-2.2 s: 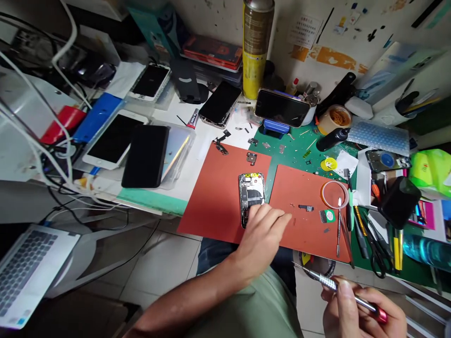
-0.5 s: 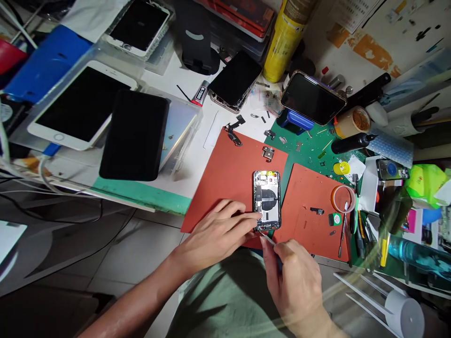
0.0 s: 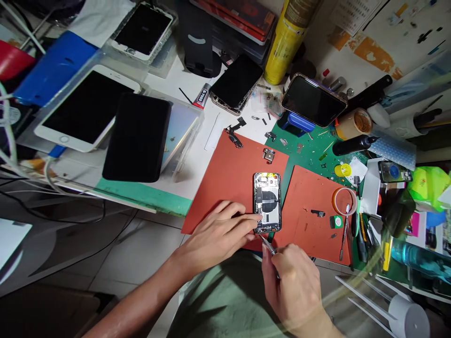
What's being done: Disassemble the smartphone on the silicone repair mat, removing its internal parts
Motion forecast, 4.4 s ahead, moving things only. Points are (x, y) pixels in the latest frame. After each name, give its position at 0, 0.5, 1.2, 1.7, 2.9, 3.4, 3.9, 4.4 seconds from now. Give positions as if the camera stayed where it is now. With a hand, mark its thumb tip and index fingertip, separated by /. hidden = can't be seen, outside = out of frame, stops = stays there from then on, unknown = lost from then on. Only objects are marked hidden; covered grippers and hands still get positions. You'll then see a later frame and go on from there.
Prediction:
silver screwdriver with red cap: (271, 249) (271, 248) (272, 248) (298, 249) (378, 287) (329, 274) (289, 254) (273, 254)
left hand: (252, 231)/(257, 228) (252, 234)/(254, 232) (252, 234)/(258, 232) (255, 239)/(264, 231) (300, 226)/(313, 218) (262, 232)/(272, 224) (257, 235)/(263, 224) (255, 234)/(261, 227)
right hand: (267, 257)/(264, 260) (267, 256)/(265, 259) (268, 255)/(268, 253) (298, 248)/(310, 251) (376, 280)/(389, 292) (318, 273)/(338, 278) (284, 254)/(289, 256) (272, 258)/(269, 258)

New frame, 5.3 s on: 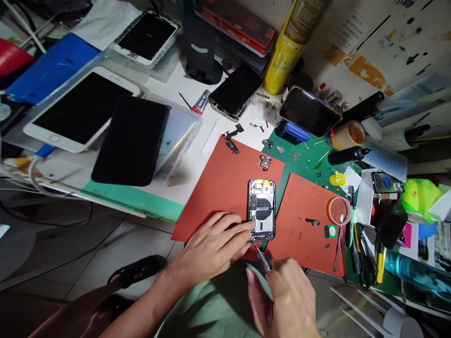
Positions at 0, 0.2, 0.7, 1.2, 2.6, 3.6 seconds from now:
silver screwdriver with red cap: (264, 262) (265, 260) (266, 256) (269, 256) (353, 278) (353, 285)
left hand: (246, 241)/(252, 236) (246, 240)/(253, 235) (247, 237)/(254, 233) (246, 238)/(256, 231) (305, 232)/(309, 233) (301, 229)/(301, 233)
right hand: (260, 267)/(258, 283) (263, 266)/(259, 278) (266, 269)/(261, 271) (267, 270)/(266, 268) (357, 274)/(363, 284) (357, 280)/(362, 290)

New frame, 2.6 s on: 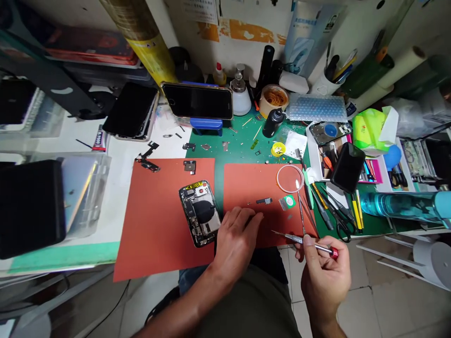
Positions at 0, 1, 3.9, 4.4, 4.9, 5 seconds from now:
gold screwdriver: (319, 197) (319, 197) (319, 197) (318, 194) (355, 210) (372, 230)
right hand: (306, 238)/(321, 244) (309, 244)/(322, 251) (367, 218)/(366, 220) (318, 195)/(317, 196) (355, 208)/(350, 209) (362, 225)/(357, 222)

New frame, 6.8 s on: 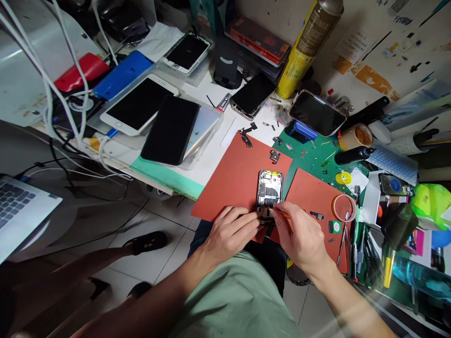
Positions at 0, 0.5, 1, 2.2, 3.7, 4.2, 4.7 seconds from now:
opened smartphone chassis: (269, 194) (270, 193) (269, 193) (270, 193) (268, 195) (265, 184) (265, 184)
gold screwdriver: (282, 212) (268, 211) (272, 209) (276, 209) (308, 222) (340, 272) (336, 270)
left hand: (254, 225)/(262, 223) (253, 226)/(263, 224) (254, 225)/(260, 224) (253, 224)/(261, 224) (271, 210)/(275, 215) (310, 204)/(303, 208) (317, 200)/(308, 202)
right hand: (278, 213)/(273, 208) (279, 214)/(269, 221) (276, 212)/(268, 213) (275, 213)/(270, 213) (311, 219)/(315, 220) (347, 268)/(349, 270) (347, 269)/(347, 271)

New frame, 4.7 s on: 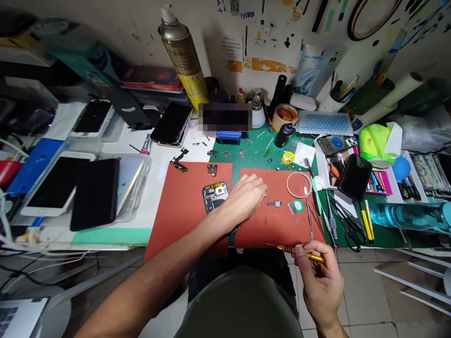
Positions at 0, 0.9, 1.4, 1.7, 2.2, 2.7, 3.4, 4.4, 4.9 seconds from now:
opened smartphone chassis: (216, 199) (223, 210) (225, 205) (226, 205) (224, 204) (225, 204) (223, 207) (223, 209) (227, 209)
gold screwdriver: (300, 253) (188, 252) (212, 260) (212, 259) (211, 267) (212, 266) (202, 276) stops
left hand: (268, 192)/(263, 197) (191, 251)/(200, 249) (202, 243)/(213, 228) (200, 244)/(212, 232) (196, 249)/(203, 264) (198, 249)/(206, 258) (201, 251)/(211, 239) (201, 251)/(210, 239) (206, 248)/(212, 239)
right hand: (298, 249)/(303, 250) (227, 224)/(223, 225) (219, 217)/(216, 223) (220, 219)/(220, 225) (219, 221)/(219, 223) (221, 221)/(220, 225) (219, 219)/(212, 225) (207, 230)/(218, 226) (219, 230)/(225, 230)

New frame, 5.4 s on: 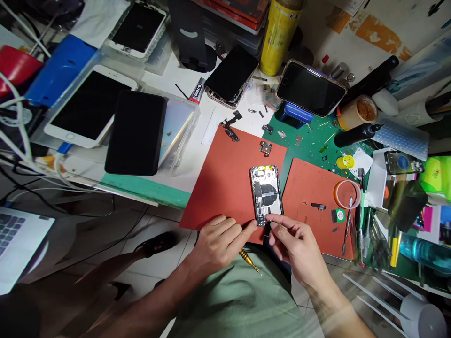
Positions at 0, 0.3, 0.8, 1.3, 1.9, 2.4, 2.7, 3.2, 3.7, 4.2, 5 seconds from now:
gold screwdriver: (246, 257) (246, 257) (247, 257) (247, 257) (247, 258) (257, 249) (254, 241) stops
metal tweezers: (352, 236) (352, 236) (352, 236) (352, 236) (352, 236) (352, 236) (352, 236) (356, 233) (371, 266) (311, 254) (295, 234)
left hand: (246, 229)/(257, 222) (246, 229)/(256, 222) (245, 230)/(256, 222) (245, 230)/(256, 222) (244, 230)/(256, 222) (253, 222)/(262, 216) (259, 217)/(260, 215) stops
right hand: (270, 221)/(264, 218) (268, 222)/(262, 217) (266, 222)/(262, 217) (265, 223)/(262, 218) (260, 215)/(261, 225) (268, 210)/(267, 229) (293, 230)/(284, 234) (367, 248)/(358, 247) (375, 279)/(375, 273) (303, 255)/(301, 245) (293, 233)/(287, 225)

